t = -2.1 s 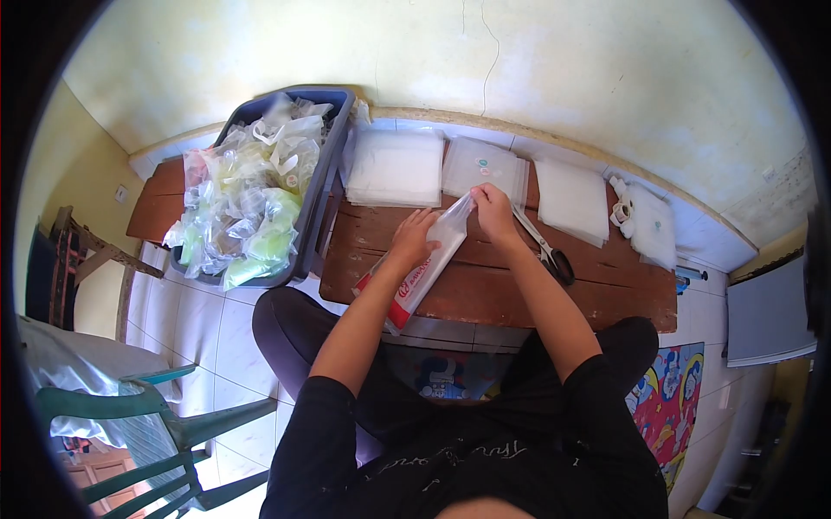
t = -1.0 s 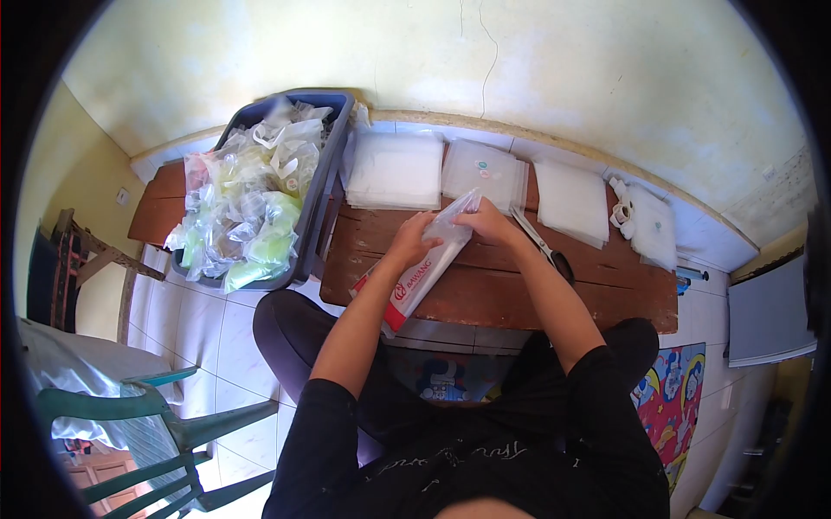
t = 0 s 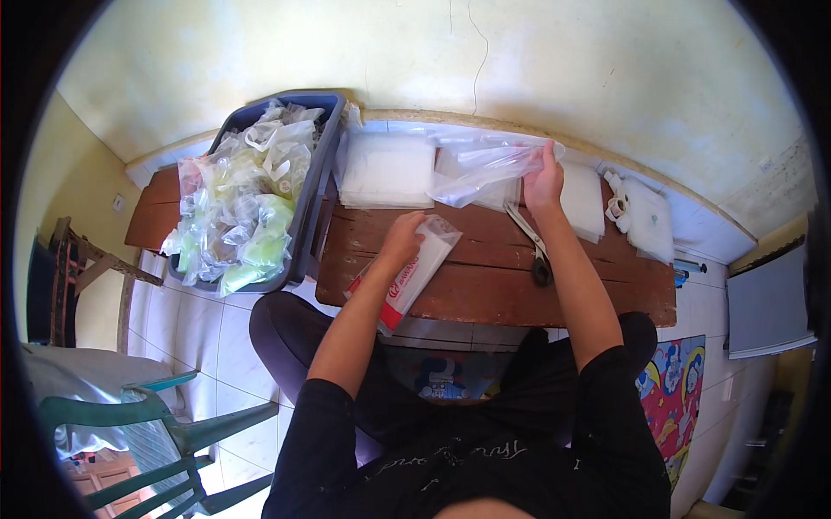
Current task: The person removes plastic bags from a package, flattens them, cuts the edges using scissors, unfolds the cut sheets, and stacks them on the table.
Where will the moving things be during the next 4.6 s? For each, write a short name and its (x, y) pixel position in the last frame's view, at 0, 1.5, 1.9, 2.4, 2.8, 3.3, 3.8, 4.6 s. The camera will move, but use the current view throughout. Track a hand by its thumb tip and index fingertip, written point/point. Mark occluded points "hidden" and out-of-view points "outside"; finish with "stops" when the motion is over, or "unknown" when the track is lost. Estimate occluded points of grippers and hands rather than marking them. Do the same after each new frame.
red and white package of plastic bags: (413, 275) (386, 252) stops
clear plastic bag: (491, 173) (481, 245) (479, 237) (496, 211) (486, 228) (494, 247) (479, 265) (473, 276)
left hand: (423, 237)/(425, 217) (440, 213)/(437, 186) (439, 225)/(427, 189) (452, 223)/(452, 160) (444, 207)/(440, 194) (454, 253)/(457, 251) (445, 248)/(443, 240) (446, 236)/(433, 226)
right hand: (550, 143)/(535, 151) (516, 244)/(512, 244) (512, 252)/(514, 245) (541, 222)/(533, 201) (534, 228)/(528, 201) (542, 232)/(532, 221) (536, 246)/(524, 243) (519, 246)/(516, 241)

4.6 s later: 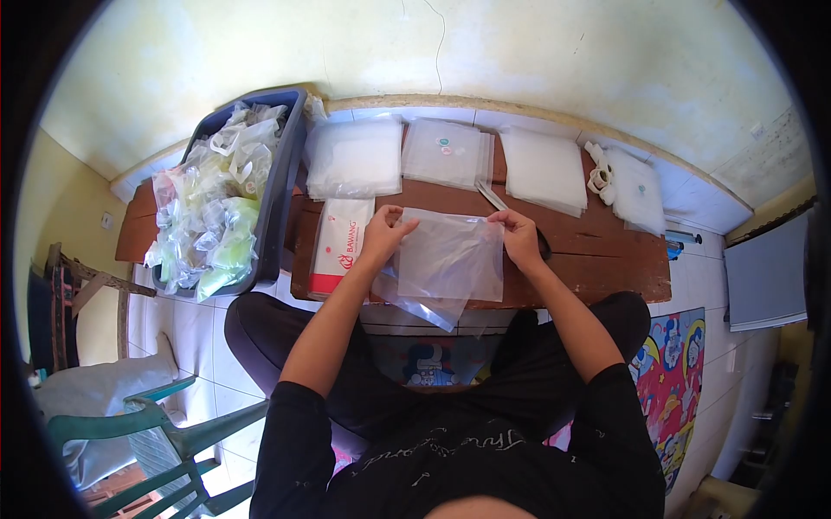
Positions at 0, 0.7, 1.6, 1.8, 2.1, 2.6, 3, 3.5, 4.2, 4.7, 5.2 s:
clear plastic bag: (445, 259) (438, 251) (447, 246) (447, 246) (446, 253) (446, 255) (464, 250) (453, 252) (443, 252) stops
left hand: (414, 221)/(402, 212) (397, 206)/(394, 196) (407, 237)/(399, 201) (405, 236)/(402, 202) (412, 243)/(426, 209) (420, 227)/(436, 193) (411, 231)/(409, 229) (405, 224)/(400, 227) (400, 225)/(393, 216) (398, 227)/(388, 212) (396, 226)/(381, 207)
right hand: (492, 225)/(488, 220) (488, 224)/(483, 217) (489, 234)/(501, 218) (493, 230)/(510, 208) (467, 242)/(474, 210) (468, 229)/(469, 209) (486, 220)/(488, 211) (479, 230)/(485, 213) unknown

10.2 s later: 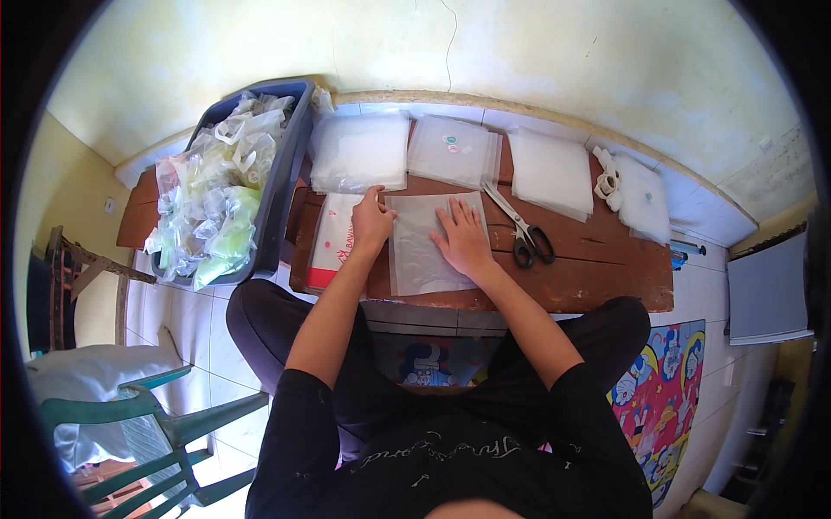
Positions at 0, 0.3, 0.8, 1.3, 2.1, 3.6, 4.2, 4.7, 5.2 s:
left hand: (394, 215)/(383, 190) (393, 213)/(382, 188) (393, 214)/(380, 190) (395, 216)/(378, 195) (433, 247)/(428, 224) (429, 242)/(419, 216) unknown

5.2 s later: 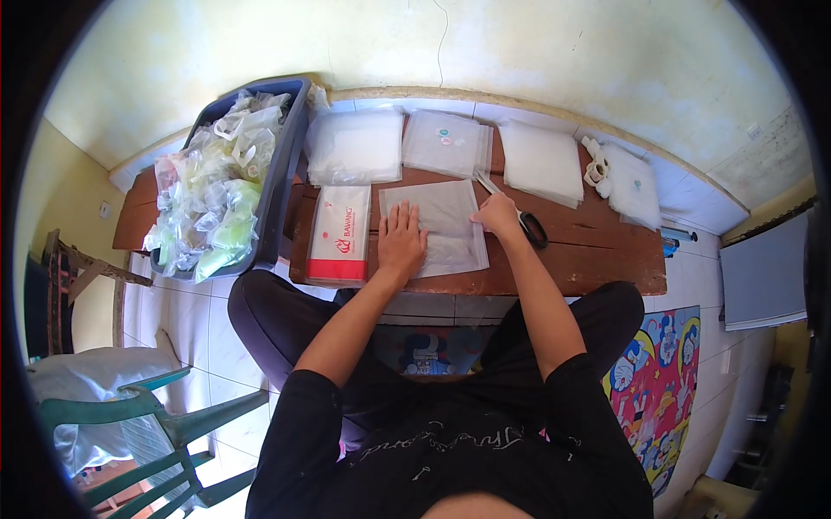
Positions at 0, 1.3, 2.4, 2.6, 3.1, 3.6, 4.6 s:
right hand: (474, 217)/(485, 213) (459, 207)/(465, 205) (433, 218)/(434, 194) stops

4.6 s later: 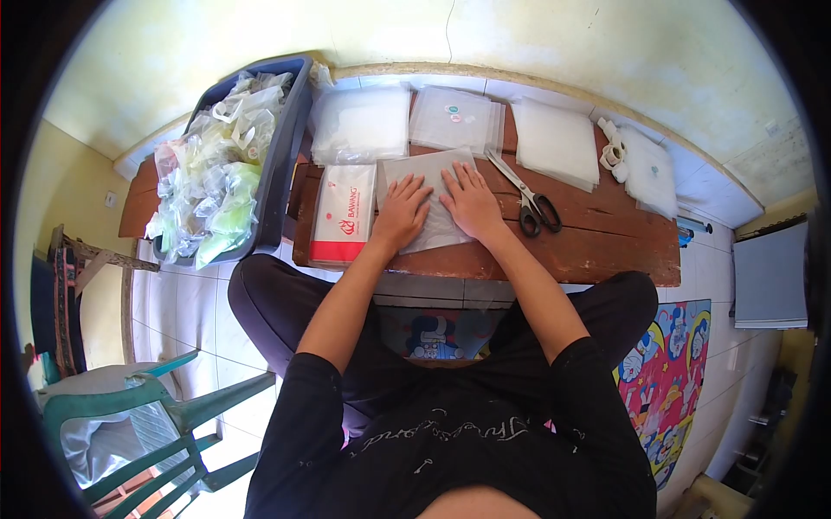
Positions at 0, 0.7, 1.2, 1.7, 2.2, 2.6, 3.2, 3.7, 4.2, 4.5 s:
left hand: (426, 206)/(430, 187) (426, 206)/(430, 187) (397, 192)/(401, 174) (403, 199)/(407, 183) (383, 217)/(395, 208) (396, 209)/(400, 192) (419, 188)/(417, 168) (417, 191)/(412, 171) (420, 188)/(415, 164) (427, 188)/(426, 166)

